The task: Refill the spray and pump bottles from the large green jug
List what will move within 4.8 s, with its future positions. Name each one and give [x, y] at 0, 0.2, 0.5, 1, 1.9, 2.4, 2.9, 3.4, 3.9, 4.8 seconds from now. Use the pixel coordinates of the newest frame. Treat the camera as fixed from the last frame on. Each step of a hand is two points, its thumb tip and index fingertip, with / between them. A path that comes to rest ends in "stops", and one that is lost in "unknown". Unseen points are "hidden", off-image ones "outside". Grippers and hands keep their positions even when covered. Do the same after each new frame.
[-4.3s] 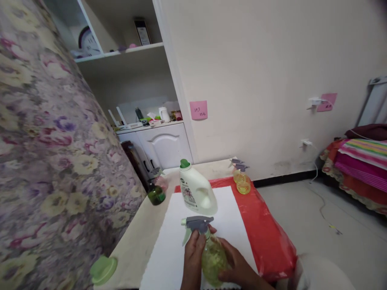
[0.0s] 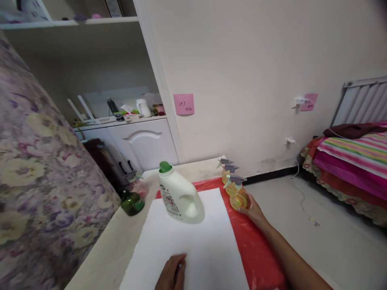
right hand: [238, 207]/[242, 191] [240, 209]/[244, 191] [243, 210]/[246, 194] [241, 215]/[241, 210] outside/[198, 273] outside/[198, 275] outside/[202, 263] [215, 278]/[210, 248] [206, 270]/[209, 241] [201, 269]/[206, 240]

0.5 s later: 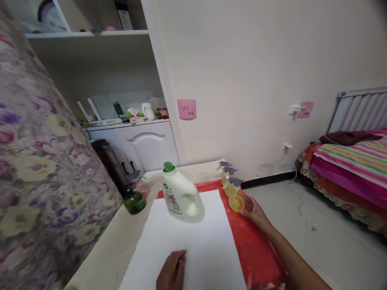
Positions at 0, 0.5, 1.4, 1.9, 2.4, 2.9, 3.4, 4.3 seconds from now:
left hand: [185, 259]/[187, 254] [186, 263]/[190, 257] [174, 273]/[168, 252] [160, 283]/[154, 262] [159, 265]/[151, 249] [160, 266]/[152, 249] [161, 260]/[155, 244] [168, 260]/[165, 246]
right hand: [241, 210]/[244, 195] [239, 213]/[239, 210] outside/[197, 267] outside/[198, 269] [209, 286]/[202, 258] [213, 274]/[209, 245] [205, 265]/[208, 239] [200, 264]/[205, 238]

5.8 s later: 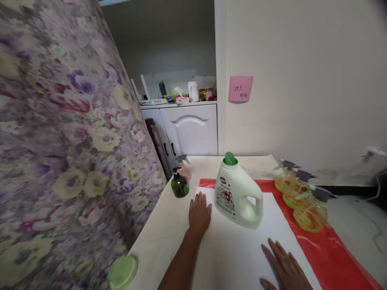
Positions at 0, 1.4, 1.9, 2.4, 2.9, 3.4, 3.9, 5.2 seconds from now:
left hand: [208, 204]/[205, 194] [211, 196]/[206, 187] [211, 199]/[207, 190] [213, 221]/[207, 208] [219, 254]/[211, 232] [215, 264]/[207, 240] [216, 263]/[207, 239] [217, 268]/[207, 244]
right hand: [265, 278]/[262, 247] [261, 203]/[261, 193] [261, 205]/[259, 194] [266, 226]/[271, 212] [271, 270]/[275, 244] outside/[280, 258] [323, 262]/[329, 243] outside/[334, 262]

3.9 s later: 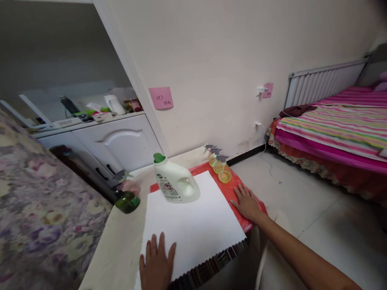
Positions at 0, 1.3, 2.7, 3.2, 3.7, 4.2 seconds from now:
dark green round bottle: [127, 201] [127, 201] [127, 201] [123, 206] [137, 216] [170, 231]
black pump head with tube: [119, 192] [119, 192] [119, 192] [115, 196] [126, 204] [162, 218]
left hand: [171, 247]/[161, 235] [172, 249]/[162, 238] [155, 244]/[146, 233] [132, 203]/[111, 208] [144, 214]/[128, 212] [176, 238]/[161, 225]
right hand: [231, 200]/[235, 188] [232, 211]/[232, 197] [202, 245]/[196, 227] unknown

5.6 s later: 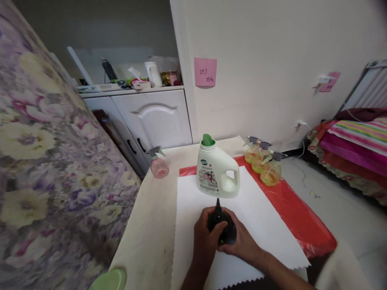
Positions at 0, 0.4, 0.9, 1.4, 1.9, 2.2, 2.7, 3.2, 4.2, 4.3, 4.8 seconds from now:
black pump head with tube: [218, 213] [217, 213] [218, 214] [218, 213] [219, 213] [219, 211] [219, 212] [214, 212] [210, 211] [203, 211] [191, 218]
left hand: [222, 221]/[220, 212] [221, 222]/[220, 212] [220, 221]/[217, 210] [220, 221]/[217, 207] [221, 221]/[220, 209] [222, 222]/[218, 207] [222, 223]/[222, 210] [220, 220]/[218, 209] [217, 216]/[212, 206] [211, 216]/[207, 205] [198, 222]/[191, 209]

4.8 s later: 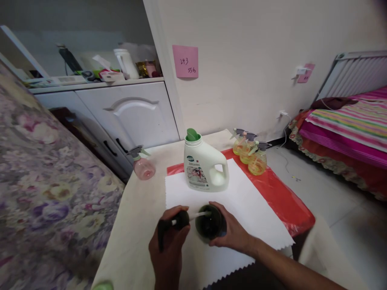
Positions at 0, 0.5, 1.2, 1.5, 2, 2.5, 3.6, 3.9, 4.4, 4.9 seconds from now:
black pump head with tube: [176, 222] [143, 223] [181, 213] [182, 212] [182, 210] [174, 209] [170, 214] stops
large pale green jug: [205, 164] [205, 164] [205, 164] [205, 164] [205, 164] [205, 164] [201, 169] [201, 170] [193, 170] [216, 179]
left hand: [185, 224]/[177, 212] [157, 220]/[150, 211] [180, 215]/[188, 204] [184, 215]/[190, 206] [183, 216]/[182, 203] [175, 214]/[174, 201] [210, 225]/[206, 204] [211, 225]/[210, 209] stops
right hand: [210, 248]/[211, 203] [211, 248]/[211, 204] [211, 248]/[210, 206] [211, 247]/[210, 206] [210, 247]/[210, 205] [210, 244]/[213, 201] [217, 169]/[219, 166] [215, 170]/[220, 175] [202, 169]/[208, 169] [226, 170]/[232, 165]

